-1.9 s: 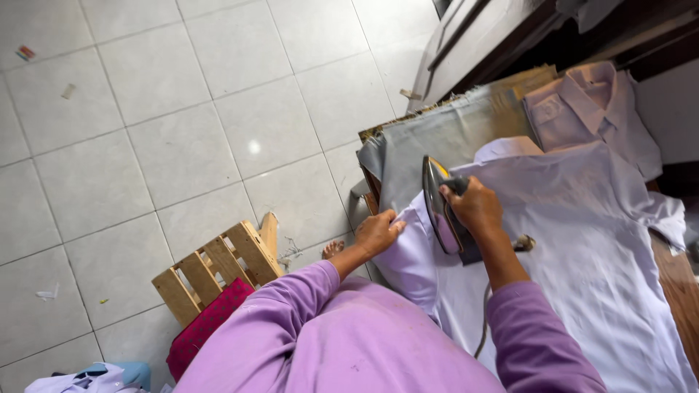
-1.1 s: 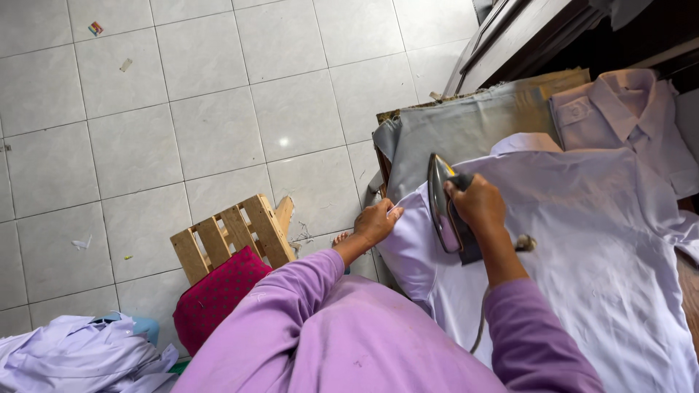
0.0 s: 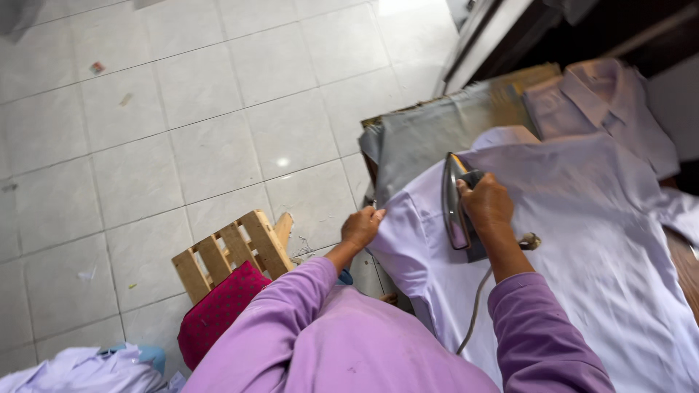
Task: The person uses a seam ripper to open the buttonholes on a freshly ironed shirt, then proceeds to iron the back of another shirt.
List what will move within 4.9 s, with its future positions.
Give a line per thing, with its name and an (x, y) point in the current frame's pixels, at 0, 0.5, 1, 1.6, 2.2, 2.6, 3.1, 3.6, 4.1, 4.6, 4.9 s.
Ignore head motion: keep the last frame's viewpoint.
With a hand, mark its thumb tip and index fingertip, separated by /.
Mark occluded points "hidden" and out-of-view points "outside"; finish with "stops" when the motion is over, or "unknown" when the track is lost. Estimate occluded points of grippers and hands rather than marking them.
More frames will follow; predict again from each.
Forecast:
grey and silver clothes iron: (463, 205) (469, 203) (449, 233) (503, 284) (493, 293) (461, 290) (464, 329) outside outside (506, 357) (518, 301)
pale lavender short-sleeved shirt: (568, 246) (572, 254) (564, 253) (555, 262) (563, 275) (557, 262) (546, 272) (543, 294) (553, 299) stops
left hand: (384, 217)/(378, 227) (385, 218)/(380, 228) (386, 218)/(381, 227) (420, 185)/(413, 181) (450, 176)/(439, 173) (427, 194)/(420, 184) (413, 193)/(412, 183) (415, 192)/(414, 181) (487, 326)/(503, 304) (466, 268)/(477, 246) (463, 261)/(474, 239)
right hand: (462, 189)/(483, 193) (467, 190)/(488, 192) (445, 225)/(462, 224) (497, 272)/(523, 283) (495, 282)/(518, 296) (456, 285)/(478, 295) (449, 331)/(470, 333) outside outside (501, 354)/(521, 364) (519, 290)/(535, 303)

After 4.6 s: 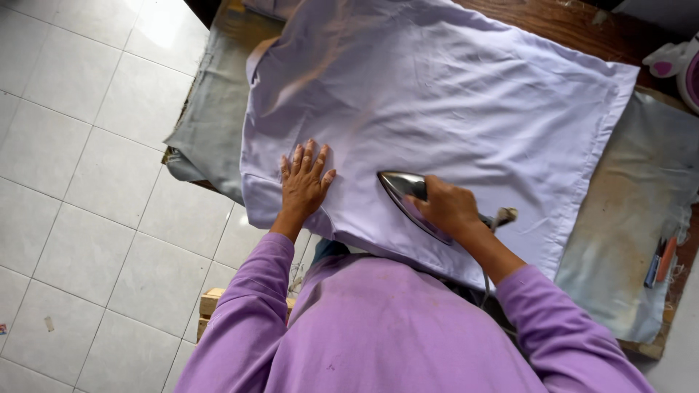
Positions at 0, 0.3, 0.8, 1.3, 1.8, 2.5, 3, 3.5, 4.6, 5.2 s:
grey and silver clothes iron: (418, 204) (388, 158) (538, 215) (554, 187) (588, 111) (447, 62) (425, 47) (335, 15) (446, 46) (451, 30)
pale lavender short-sleeved shirt: (421, 131) (421, 131) (421, 131) (421, 131) (421, 131) (407, 117) (400, 110) (403, 115) (409, 119) (411, 143)
left hand: (336, 177)/(328, 153) (329, 175)/(321, 151) (390, 182)/(383, 155) (457, 164)/(461, 138) (428, 123)/(428, 96) outside outside (281, 50)/(271, 46) (279, 41)/(270, 37) (416, 36)/(408, 11)
right hand: (412, 207)/(432, 197) (379, 151)/(399, 146) (552, 195)/(582, 210) (564, 174)/(587, 185) (593, 88)/(616, 103) (441, 60)/(460, 47) (423, 43)/(434, 31) (319, 0)/outside (437, 33)/(462, 23) (447, 8)/(467, 1)

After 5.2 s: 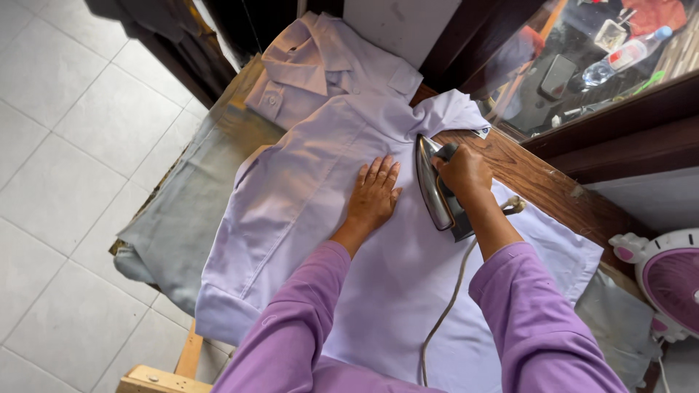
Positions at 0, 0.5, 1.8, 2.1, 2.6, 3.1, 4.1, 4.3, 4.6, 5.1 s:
grey and silver clothes iron: (440, 186) (480, 222) (568, 293) (579, 305) (493, 287) (469, 279) (530, 368) (542, 357) (556, 334) (569, 323)
left hand: (406, 190)/(402, 164) (433, 210)/(431, 184) (430, 217)/(432, 192) (428, 217)/(431, 192) (418, 216)/(423, 193) (360, 258)/(356, 233) stops
right hand: (439, 168)/(459, 163) (478, 203)/(500, 208) (579, 277)/(601, 294) (593, 290)/(616, 315) (478, 303)/(493, 289) (455, 287)/(465, 274) (542, 358)/(557, 372) (558, 342)/(574, 360) (575, 316)/(588, 333) (587, 312)/(595, 328)

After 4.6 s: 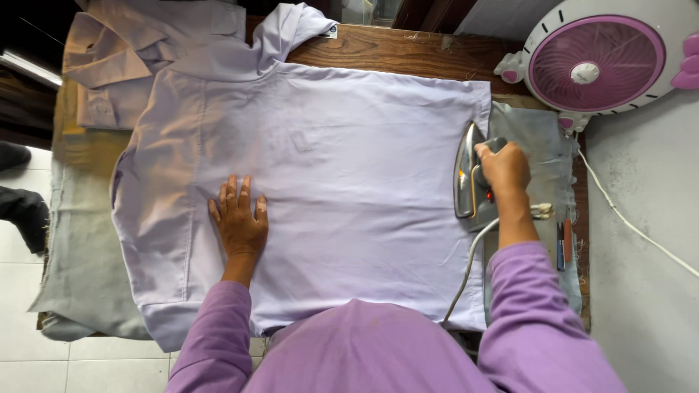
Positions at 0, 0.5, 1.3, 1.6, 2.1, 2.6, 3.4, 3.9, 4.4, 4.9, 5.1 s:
grey and silver clothes iron: (475, 177) (478, 161) (380, 233) (396, 277) (403, 271) (368, 216) (309, 125) (293, 115) (299, 120) (331, 104) (376, 112)
left hand: (263, 205)/(248, 184) (265, 206)/(249, 185) (258, 231)/(245, 208) (253, 234)/(240, 211) stops
right hand: (481, 152)/(500, 160) (485, 141)/(500, 152) (365, 246)/(379, 230) (389, 307)/(398, 287) (396, 278)/(417, 266) (364, 225)/(378, 207) (290, 117)/(311, 100) (273, 105)/(292, 92) (279, 109)/(300, 96) (316, 79)/(338, 72) (367, 90)/(391, 87)

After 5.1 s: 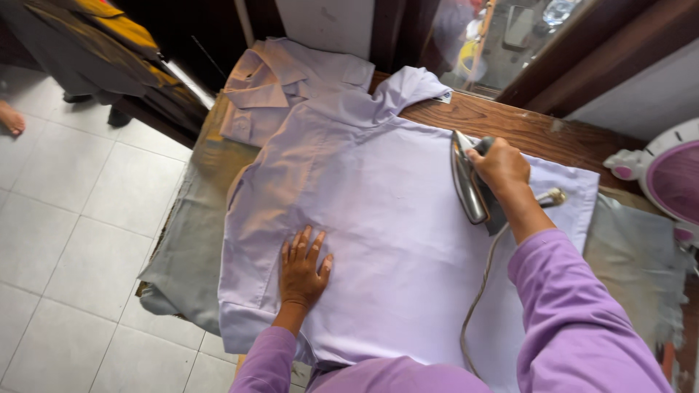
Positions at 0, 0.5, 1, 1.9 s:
grey and silver clothes iron: (474, 179) (558, 250) (572, 244) (385, 297)
left hand: (331, 262)/(324, 239) (330, 263)/(323, 239) (330, 261)/(324, 239) (302, 284)/(300, 261)
right hand: (470, 158)/(494, 160) (565, 230)/(589, 241) (579, 227)/(603, 238) (367, 312)/(381, 291)

